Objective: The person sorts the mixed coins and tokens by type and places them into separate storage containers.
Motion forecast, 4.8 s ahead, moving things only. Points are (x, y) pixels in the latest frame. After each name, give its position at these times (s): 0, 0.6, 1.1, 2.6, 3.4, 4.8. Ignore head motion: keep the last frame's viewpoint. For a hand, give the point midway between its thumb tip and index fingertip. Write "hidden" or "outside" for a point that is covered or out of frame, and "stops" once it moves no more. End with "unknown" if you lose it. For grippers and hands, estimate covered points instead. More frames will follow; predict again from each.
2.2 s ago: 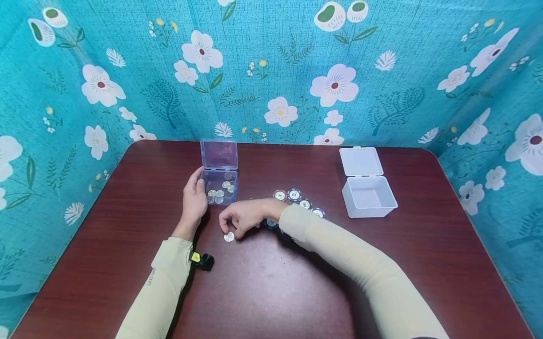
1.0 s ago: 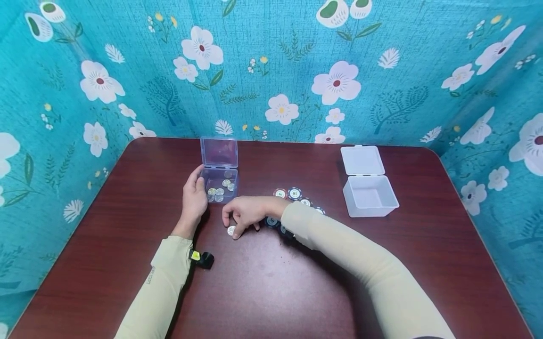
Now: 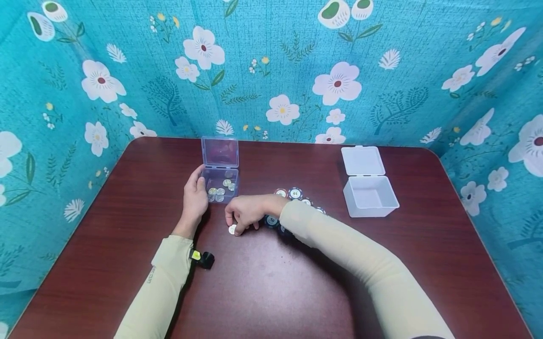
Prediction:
silver coin: (232, 230) (232, 230) (233, 230) (236, 228) (233, 211) (229, 175)
right hand: (238, 231) (238, 231) (239, 231) (239, 232) (237, 213) (234, 170)

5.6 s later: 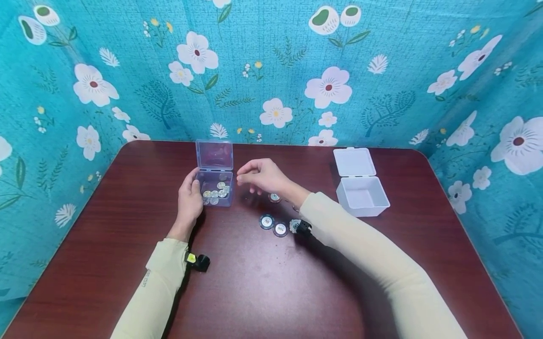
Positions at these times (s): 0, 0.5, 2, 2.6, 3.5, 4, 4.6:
left hand: (201, 174) (199, 174) (271, 209) (276, 219) (274, 220) stops
right hand: (242, 177) (280, 180) (415, 181) (399, 179) (381, 178) stops

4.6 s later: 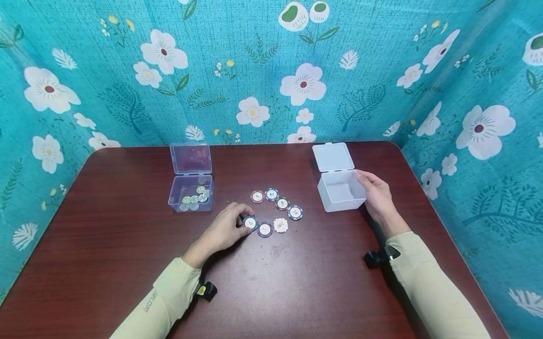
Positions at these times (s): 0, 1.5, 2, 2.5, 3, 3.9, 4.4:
green-rimmed poker chip: (250, 223) (259, 220) (269, 214) (284, 209) (294, 203) (306, 191) (320, 186)
left hand: (256, 224) (265, 220) (275, 213) (290, 207) (300, 201) (311, 189) (324, 185)

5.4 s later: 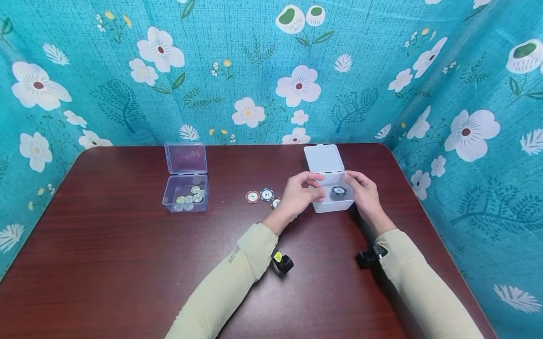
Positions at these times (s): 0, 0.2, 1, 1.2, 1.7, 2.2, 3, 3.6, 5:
left hand: (328, 184) (323, 185) (274, 189) (264, 189) (256, 193) (258, 197) stops

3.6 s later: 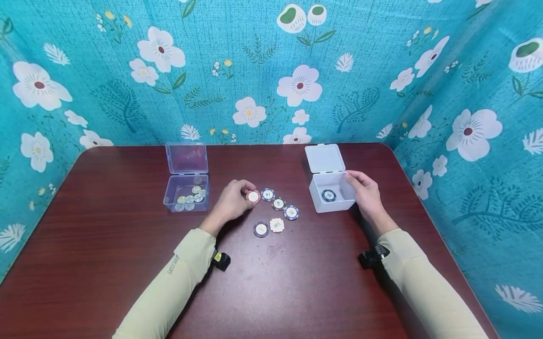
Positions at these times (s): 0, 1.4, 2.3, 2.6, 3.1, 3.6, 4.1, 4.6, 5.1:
red-rimmed poker chip: (253, 196) (253, 199) (260, 196) (267, 194) (282, 193) (297, 190) (313, 190) (324, 187) (326, 200)
left hand: (259, 198) (258, 200) (263, 196) (269, 194) (283, 193) (300, 190) (315, 191) (326, 187) (326, 189)

